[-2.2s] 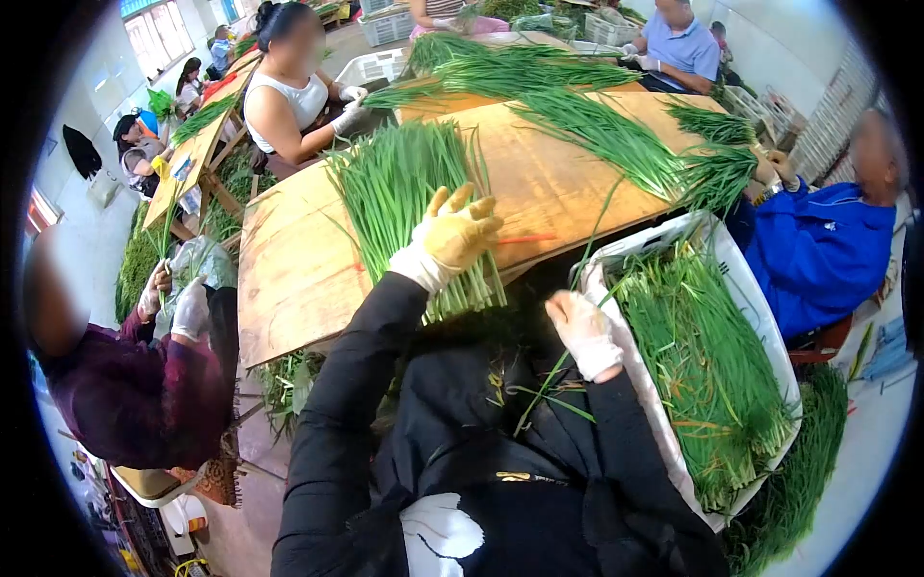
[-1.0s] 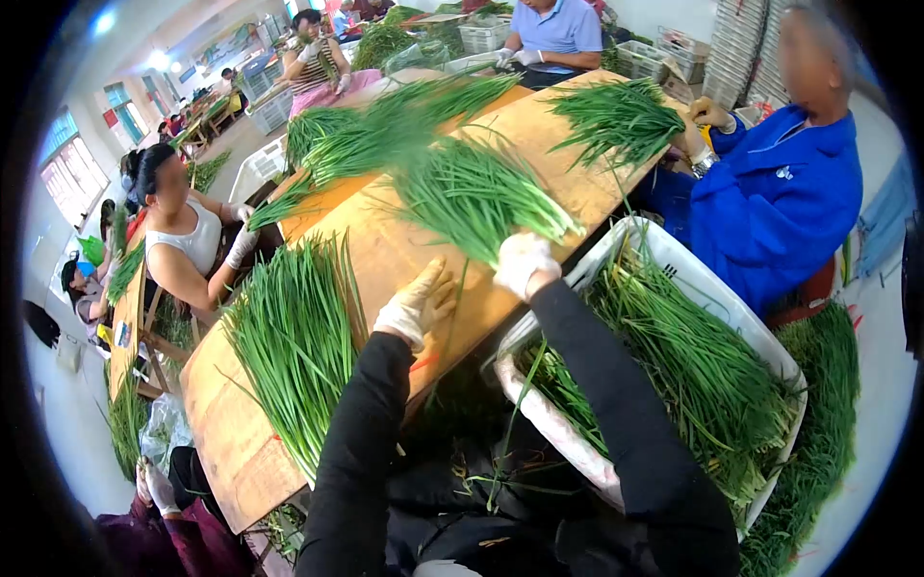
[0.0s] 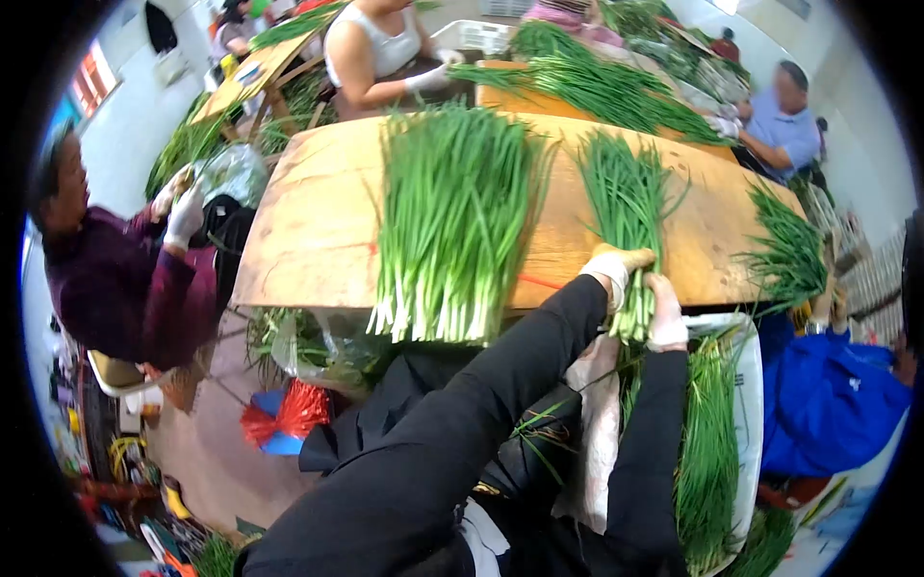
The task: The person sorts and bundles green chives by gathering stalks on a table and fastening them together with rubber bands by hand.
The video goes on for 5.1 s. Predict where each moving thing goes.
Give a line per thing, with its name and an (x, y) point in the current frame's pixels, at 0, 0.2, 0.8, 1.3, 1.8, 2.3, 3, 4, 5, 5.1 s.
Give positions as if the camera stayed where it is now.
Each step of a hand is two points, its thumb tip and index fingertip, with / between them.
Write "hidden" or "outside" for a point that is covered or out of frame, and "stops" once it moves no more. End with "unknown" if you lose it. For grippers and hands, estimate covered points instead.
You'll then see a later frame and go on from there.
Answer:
small bunch of trimmed chives: (628, 216) (633, 234) (604, 260) (704, 133) (684, 132) (533, 114) (332, 228) (301, 273) (644, 122) (658, 123)
left hand: (651, 253)/(640, 261) (653, 274)/(648, 282) (627, 317)/(631, 309) (740, 201)/(736, 144) (724, 207)/(709, 137) (586, 56)/(590, 53) (204, 144)/(229, 98) (180, 196)/(188, 178) (721, 121)/(718, 110) (729, 134)/(725, 121)
right hand: (651, 275)/(640, 273) (648, 304)/(633, 294) (599, 356)/(618, 310) (693, 211)/(713, 164) (665, 190)/(686, 141) (609, 316)/(622, 277) (500, 322)/(585, 210) (451, 414)/(453, 365) (609, 271)/(690, 187) (628, 258)/(684, 191)

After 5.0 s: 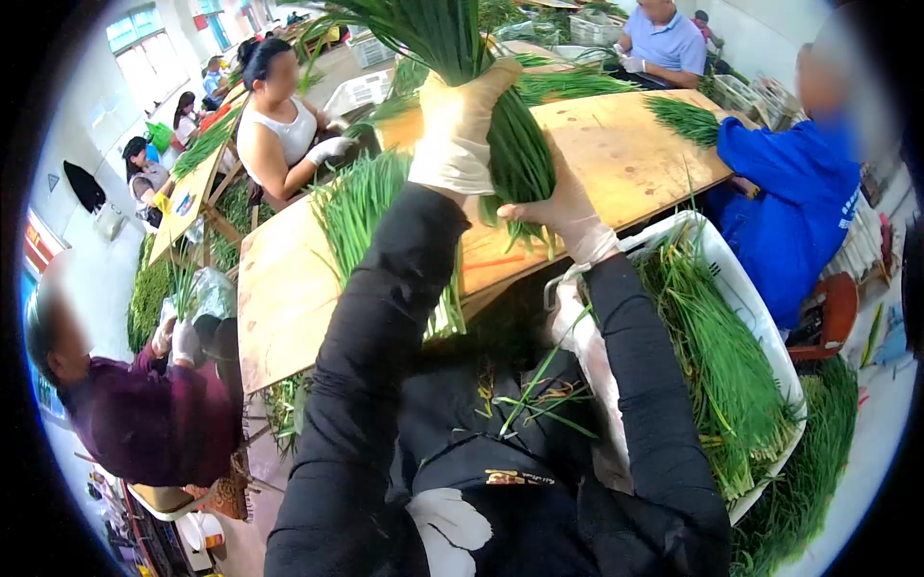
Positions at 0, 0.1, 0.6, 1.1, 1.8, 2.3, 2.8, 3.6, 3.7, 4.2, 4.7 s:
small bunch of trimmed chives: (491, 101) (508, 93) (530, 112) (543, 196) (552, 207) (564, 208) (559, 217) (526, 253) (528, 260) (525, 265) (532, 270)
left hand: (507, 71)/(504, 64) (530, 74)/(525, 67) (547, 96)/(548, 88) (524, 169)/(522, 158) (547, 241)/(560, 246) (560, 264)/(555, 255) (560, 273)/(556, 273) (550, 335)/(557, 333) (551, 351)/(554, 342) (546, 367)/(551, 343) (542, 379)/(550, 354)
right hand: (502, 222)/(540, 128) (517, 206)/(545, 135) (532, 230)/(537, 200) (556, 230)/(555, 238) (563, 268)/(554, 260) (573, 285)/(567, 276) (566, 300)/(555, 298) (538, 332)/(546, 312) (535, 337)/(563, 339) (515, 250)/(503, 224) (655, 197)/(631, 211)

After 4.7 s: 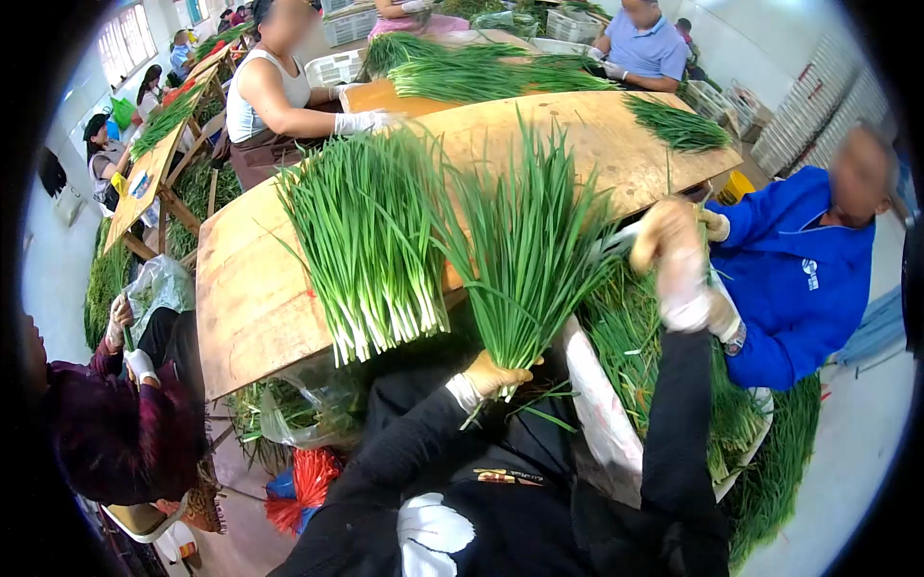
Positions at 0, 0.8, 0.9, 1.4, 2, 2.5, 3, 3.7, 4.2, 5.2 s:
small bunch of trimmed chives: (520, 267) (530, 273) (522, 272) (583, 221) (619, 307) (528, 231) (595, 311) (351, 210) (336, 240) hidden
left hand: (530, 379)/(537, 353) (545, 359)/(554, 342) (538, 362)/(546, 345) (494, 298)/(494, 259) (511, 291)/(545, 250) (549, 322)/(548, 321) (583, 402)/(595, 387) (389, 256)/(407, 247) (391, 290)/(405, 286) (368, 259)/(334, 238)
right hand: (671, 209)/(645, 219) (661, 217)/(645, 221) (693, 220)/(679, 217) (530, 387)/(532, 330) (524, 442)/(507, 381) (592, 293)/(572, 282) (653, 325)/(575, 285) (398, 147)/(396, 159) (354, 269)/(359, 212) (390, 237)/(419, 199)

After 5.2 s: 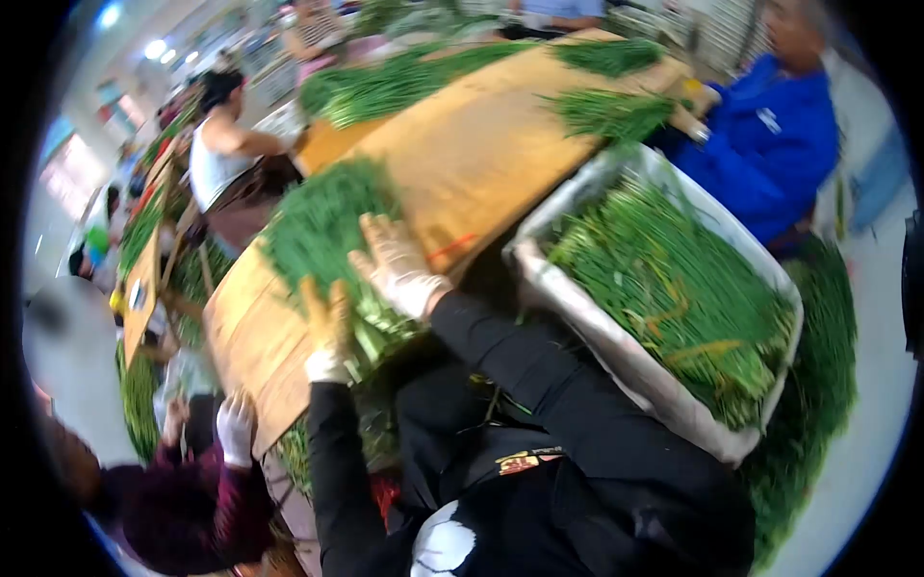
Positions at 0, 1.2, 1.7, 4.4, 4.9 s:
bunch of untrimmed chives with yellow leaves: hidden hidden hidden (679, 221) (709, 203)
left hand: (342, 284)/(311, 277) (384, 325)/(380, 276) (515, 315)/(512, 306) (657, 238)/(660, 188) (655, 229)/(652, 188)
right hand: (352, 258)/(368, 215) (683, 272)/(684, 275) (610, 220)/(635, 189) (687, 198)/(664, 194) (699, 215)/(702, 185)

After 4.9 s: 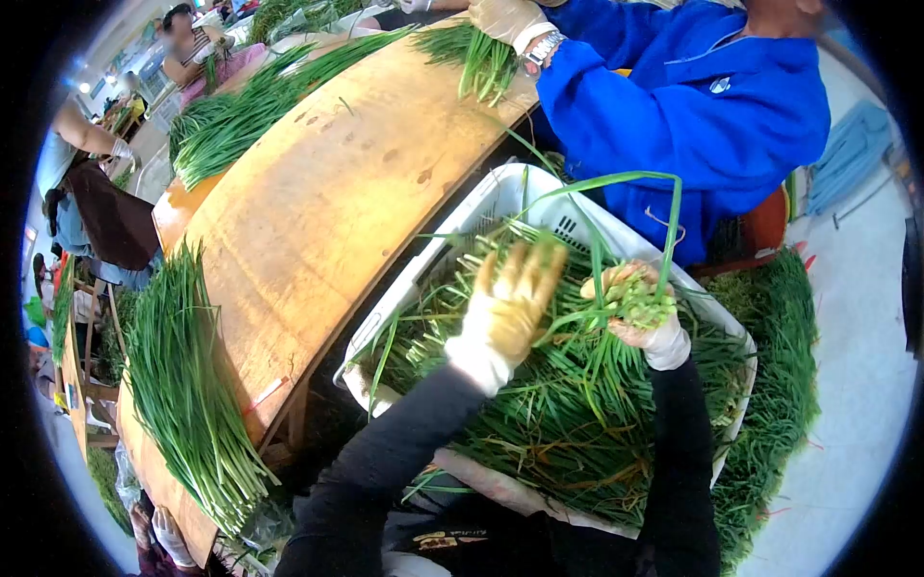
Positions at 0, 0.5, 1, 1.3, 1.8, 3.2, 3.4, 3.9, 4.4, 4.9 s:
large pile of trimmed chives: (188, 397) (188, 397) (188, 397) (188, 397) (188, 397) (188, 397) (188, 397) (188, 397) (183, 403) (202, 377)
bunch of untrimmed chives with yellow leaves: (628, 310) (877, 367) hidden hidden (57, 377) (147, 427) (156, 436) (139, 443) (153, 450) (153, 450)
left hand: (540, 326)/(536, 261) (535, 346)/(531, 300) (399, 486)/(394, 431) (182, 546)/(172, 530) outside (164, 502)/(130, 485) (155, 497)/(127, 485) (143, 485)/(120, 478) (182, 442)/(153, 434) (206, 406)/(166, 395)

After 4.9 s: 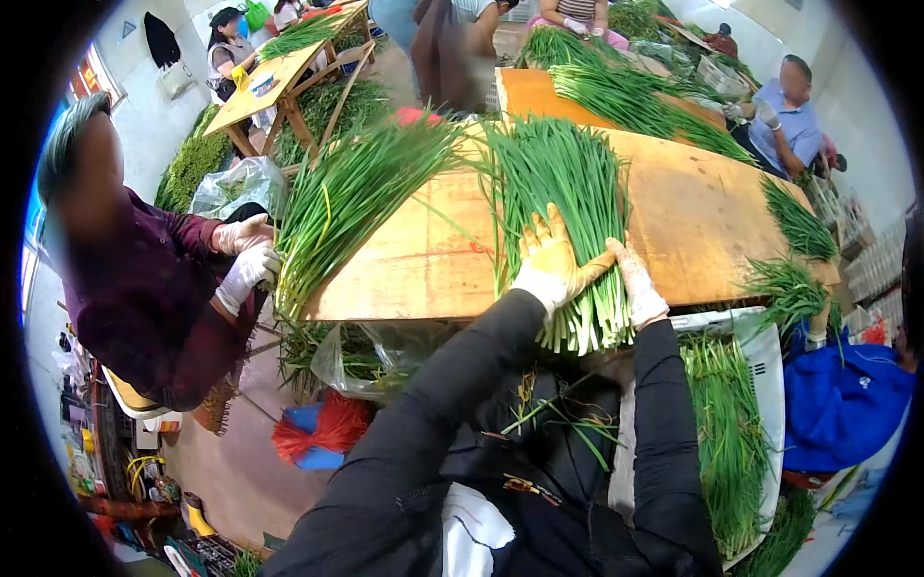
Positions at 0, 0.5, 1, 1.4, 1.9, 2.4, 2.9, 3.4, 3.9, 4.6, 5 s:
large pile of trimmed chives: (563, 231) (547, 218) (567, 227) (560, 227) (554, 230) (562, 230) stops
red tying band: (603, 292) (603, 292) (603, 292) (603, 292) (486, 249) (648, 296) (648, 296) (648, 296) (648, 296) (643, 297) (639, 293)
left hand: (606, 261)/(541, 208) (507, 313)/(484, 282) (517, 326)/(503, 288) (455, 256)/(461, 249) (483, 246)/(476, 245) (480, 235)/(485, 223) (561, 285)/(596, 245) (557, 281)/(591, 238) (578, 290)/(581, 280) (662, 265)/(661, 258) (641, 300)/(640, 284)
right hand: (610, 240)/(624, 231) (461, 223)/(454, 214) (509, 200)/(511, 187) (500, 258)/(504, 193) (501, 236)/(503, 190) (669, 282)/(667, 271) (584, 331)/(589, 306) (747, 408)/(746, 392) (636, 410)/(643, 380) (669, 300)/(672, 281) (658, 300)/(655, 293)

